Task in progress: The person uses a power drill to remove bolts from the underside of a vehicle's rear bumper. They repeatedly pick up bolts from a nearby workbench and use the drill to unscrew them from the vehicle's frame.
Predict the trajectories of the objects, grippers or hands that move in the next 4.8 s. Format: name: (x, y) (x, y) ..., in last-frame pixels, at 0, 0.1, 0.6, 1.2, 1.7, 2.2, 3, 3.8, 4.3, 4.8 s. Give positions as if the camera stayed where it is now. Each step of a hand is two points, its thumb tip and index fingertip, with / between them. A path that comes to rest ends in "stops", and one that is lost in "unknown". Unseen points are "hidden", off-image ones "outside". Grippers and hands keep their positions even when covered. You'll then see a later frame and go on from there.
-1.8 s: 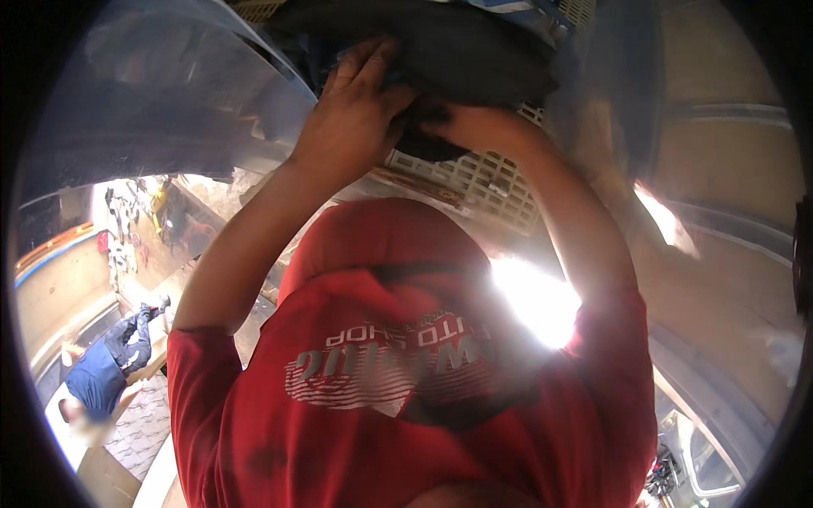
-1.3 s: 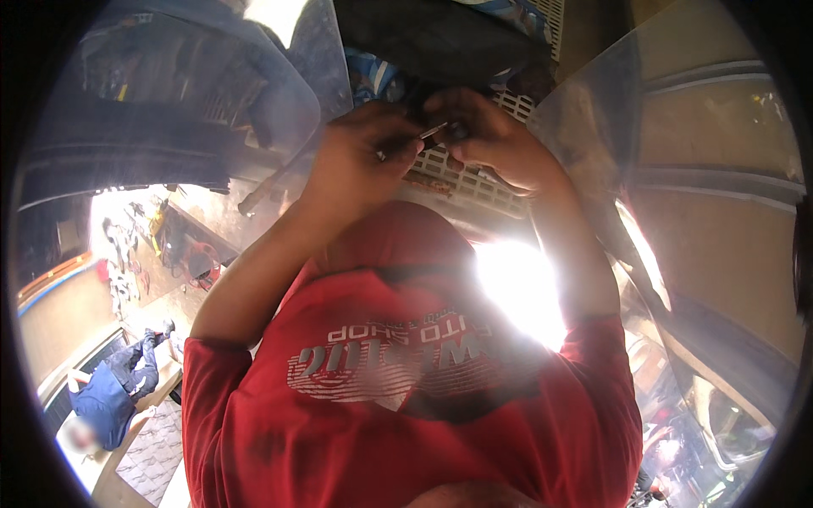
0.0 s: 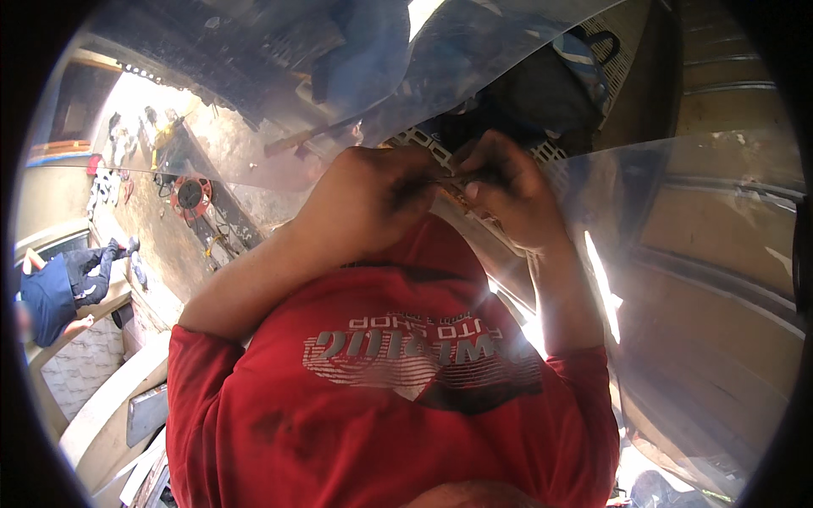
black socket bit adapter: (470, 179) (467, 179) (469, 180) (468, 176) (471, 177) (466, 175) (458, 178) (488, 162) (486, 169) (466, 171)
metal screwdriver bit: (443, 180) (442, 181) (443, 180) (439, 176) (440, 176) hidden hidden (451, 157) (460, 167) (453, 168)
left hand: (425, 190)/(432, 176) (426, 190)/(434, 175) (433, 188)/(437, 174) (427, 187)/(431, 173) (436, 188)/(434, 174) (448, 191)/(439, 175) (419, 186)/(437, 170) (422, 162)/(422, 153) (433, 180)/(434, 165) (440, 186)/(437, 171)
right hand: (471, 188)/(468, 167) (468, 189)/(465, 169) (456, 189)/(454, 172) (459, 184)/(457, 167) (456, 187)/(458, 164) (467, 182)/(462, 167) (463, 173)/(457, 173) (496, 162)/(486, 149) (491, 175)/(486, 158) (469, 179)/(465, 163)

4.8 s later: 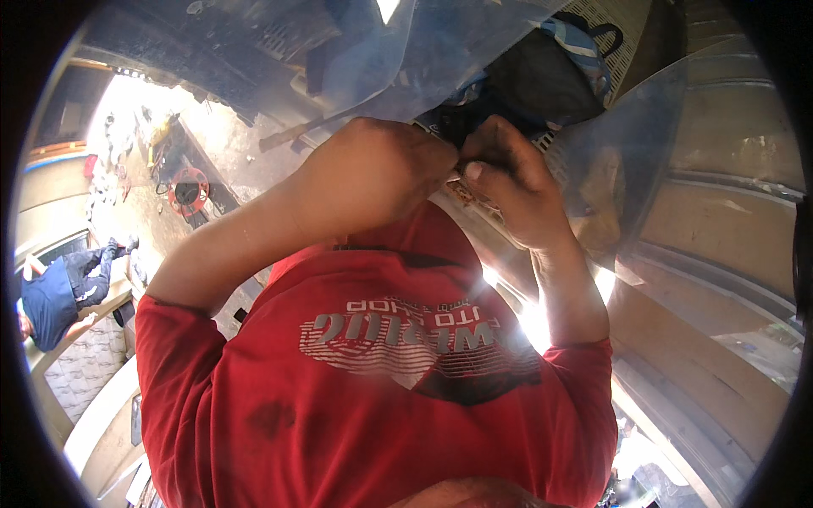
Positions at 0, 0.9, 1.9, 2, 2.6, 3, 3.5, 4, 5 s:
black socket bit adapter: (467, 168) (466, 170) (459, 173) (460, 174) (484, 167) (481, 169) (474, 172) (412, 158) (257, 270)
metal screwdriver bit: (454, 166) (440, 169) (428, 162) (429, 163) (434, 159) (450, 159) (444, 161) (377, 129) hidden
left hand: (440, 184)/(437, 168) (413, 177)/(425, 160) (422, 158)/(414, 179) (418, 156)/(410, 177) (414, 160)/(401, 172) (427, 169)/(424, 159) (438, 172)/(439, 161) (389, 133)/(407, 125) (249, 254)/(250, 243)
right hand: (470, 176)/(467, 159) (468, 175)/(462, 162) (477, 182)/(466, 163) (484, 179)/(470, 163) (470, 181)/(461, 159) (464, 179)/(471, 159) (465, 191)/(475, 144) (616, 162)/(646, 149) (571, 171)/(588, 139)

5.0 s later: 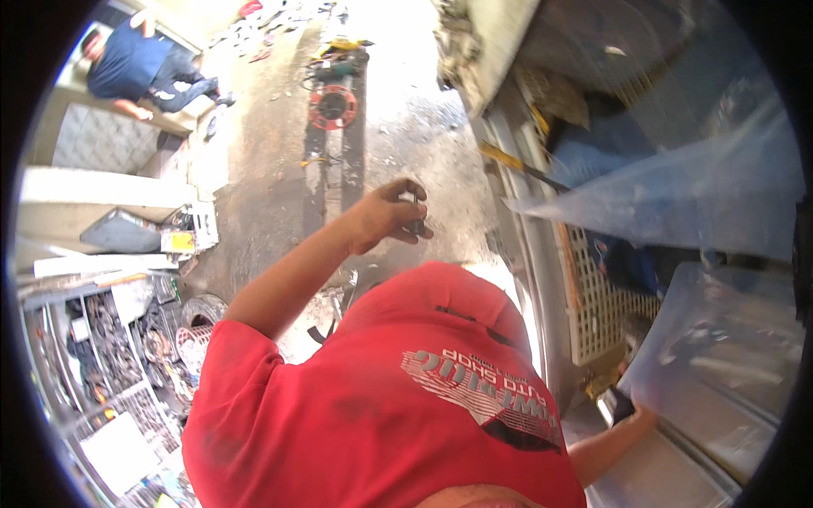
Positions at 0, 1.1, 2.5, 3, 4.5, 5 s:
cordless impact driver: (617, 405) (274, 276) (327, 290) (317, 272) (244, 308) (292, 401)
black socket bit adapter: (414, 225) (215, 236) (284, 237) (270, 252) (225, 285) (274, 385)
metal screwdriver bit: hidden hidden hidden hidden (220, 273) (268, 379)
left hand: (426, 209)/(426, 200) (204, 225)/(215, 208) (276, 212)/(289, 226) (257, 230)/(268, 246) (234, 297)/(241, 296) (285, 385)/(288, 387)
right hand: (645, 330)/(667, 315) (268, 290)/(270, 254) (318, 307)/(339, 276) (312, 302)/(323, 266) (512, 117)/(521, 109) (618, 86)/(627, 93)

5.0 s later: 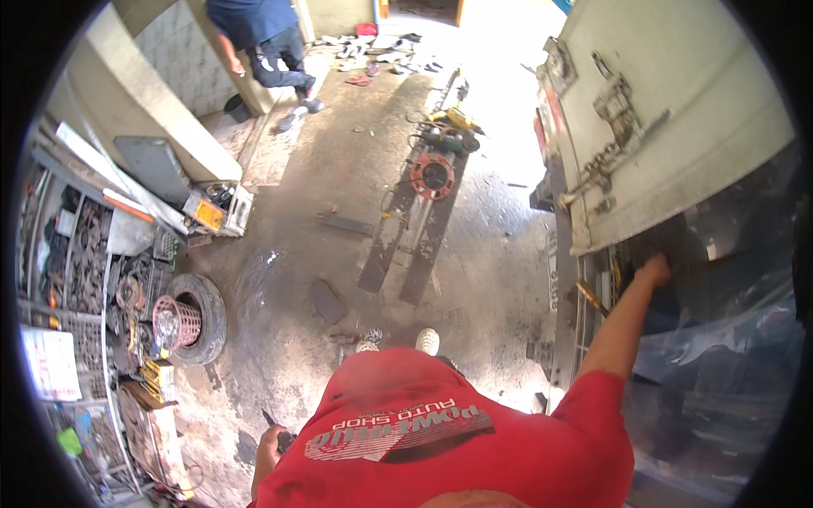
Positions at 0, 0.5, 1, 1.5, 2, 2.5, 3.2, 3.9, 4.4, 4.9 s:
cordless impact driver: (285, 442) (289, 430) (265, 421) (210, 263) (217, 122) (254, 81) (346, 37) (403, 33) (396, 31) (425, 27)
black socket bit adapter: (269, 420) (270, 405) (244, 404) (201, 257) (228, 152) (271, 64) (365, 29) (418, 37) (405, 29) (435, 30)
metal screwdriver bit: (264, 411) (265, 395) (238, 397) hidden hidden hidden (372, 27) hidden hidden hidden
clear plastic bag of screws: hidden (552, 245) (389, 252) (256, 184) (249, 123) (303, 105) (378, 72) (437, 124) (446, 138) (435, 148)
left hand: (282, 424)/(284, 427) (285, 417)/(286, 416) (257, 408)/(260, 407) (210, 261)/(215, 259) (217, 118)/(232, 112) (268, 70)/(277, 75) (361, 36)/(365, 41) (410, 38)/(410, 43) (401, 33)/(399, 36) (427, 31)/(426, 34)
right hand: (661, 249)/(665, 254) (559, 237)/(570, 229) (373, 246)/(380, 236) (235, 161)/(243, 162) (241, 89)/(246, 82) (293, 86)/(301, 85) (389, 50)/(391, 52) (435, 95)/(443, 99) (448, 123)/(452, 128) (439, 131)/(440, 135)

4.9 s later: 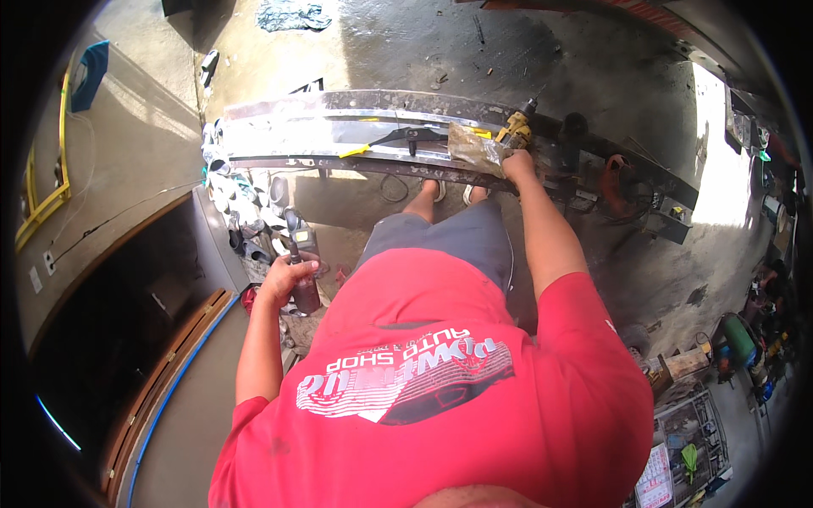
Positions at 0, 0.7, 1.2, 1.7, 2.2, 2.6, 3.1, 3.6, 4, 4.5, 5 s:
cordless impact driver: (304, 274) (307, 291) (312, 257) (309, 289) (312, 286) (320, 215) (363, 201) (414, 203) (569, 204) (689, 200) (708, 212)
black socket bit adapter: (293, 250) (297, 265) (304, 229) (300, 268) (308, 267) (328, 180) (393, 132) (471, 118) (587, 90) (715, 89) (743, 139)
metal screwdriver bit: hidden hidden hidden hidden hidden (333, 161) (403, 109) (494, 70) (605, 44) (723, 51) (752, 118)
small metal screw: hidden (518, 146) (410, 147) (391, 153) (365, 162) (337, 173) (375, 111) (501, 49) (612, 23) hidden (711, 59)
left hand: (317, 267)/(316, 261) (316, 277)/(317, 272) (325, 245)/(327, 235) (320, 281)/(321, 275) (325, 277)/(327, 271) (344, 209)/(347, 200) (406, 186)/(411, 172) (477, 188)/(476, 164) (607, 169)/(592, 150) (749, 193)/(726, 155) (766, 250)/(745, 165)
right hand: (505, 161)/(504, 156) (527, 149)/(518, 136) (424, 149)/(408, 134) (419, 126)/(423, 126) (414, 122)/(415, 120) (351, 126)/(345, 125) (393, 99)/(380, 95) (501, 87)/(492, 59) (678, 107)/(686, 26) (657, 177)/(731, 136) (664, 166)/(715, 147)

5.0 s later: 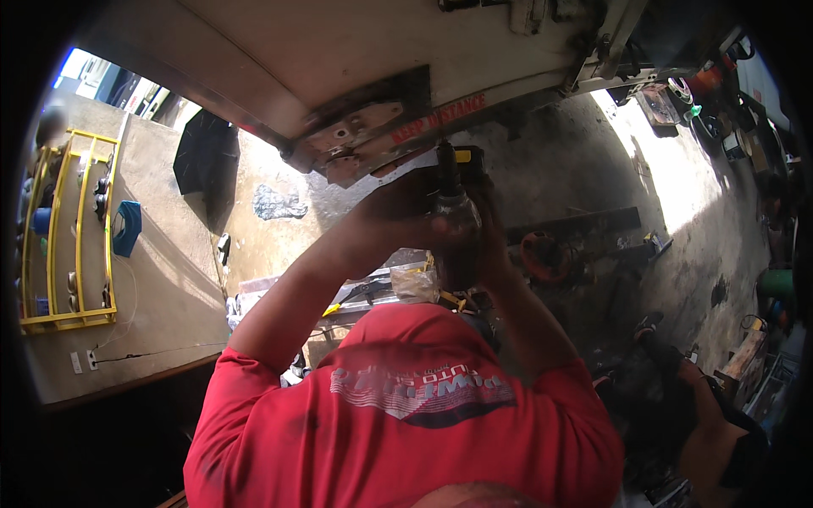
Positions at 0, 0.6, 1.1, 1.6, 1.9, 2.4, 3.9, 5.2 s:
cordless impact driver: (456, 236) (483, 231) (484, 228) (481, 219) (466, 209) (463, 199) (440, 170) (440, 165)
black socket bit adapter: (447, 165) (482, 165) (482, 161) (476, 158) (451, 145) (447, 137) (413, 112) (419, 111)
metal screwdriver bit: (443, 144) (481, 142) (480, 139) (473, 136) (445, 125) (439, 116) hidden hidden
small metal screw: (427, 132) (481, 130) (479, 126) (471, 124) (442, 113) (435, 101) hidden hidden
left hand: (442, 221)/(458, 179) (361, 105)/(389, 105) (345, 97)/(379, 97) (358, 96)/(376, 96) (357, 96)/(372, 99) (352, 110)/(377, 107) (365, 111)/(385, 109) (357, 101)/(381, 100)
right hand: (439, 230)/(455, 188) (464, 233)/(478, 202) (466, 227)/(474, 201) (464, 224)/(470, 198) (449, 214)/(455, 185) (448, 211)/(453, 184) (428, 190)/(432, 160) (435, 172)/(432, 148)

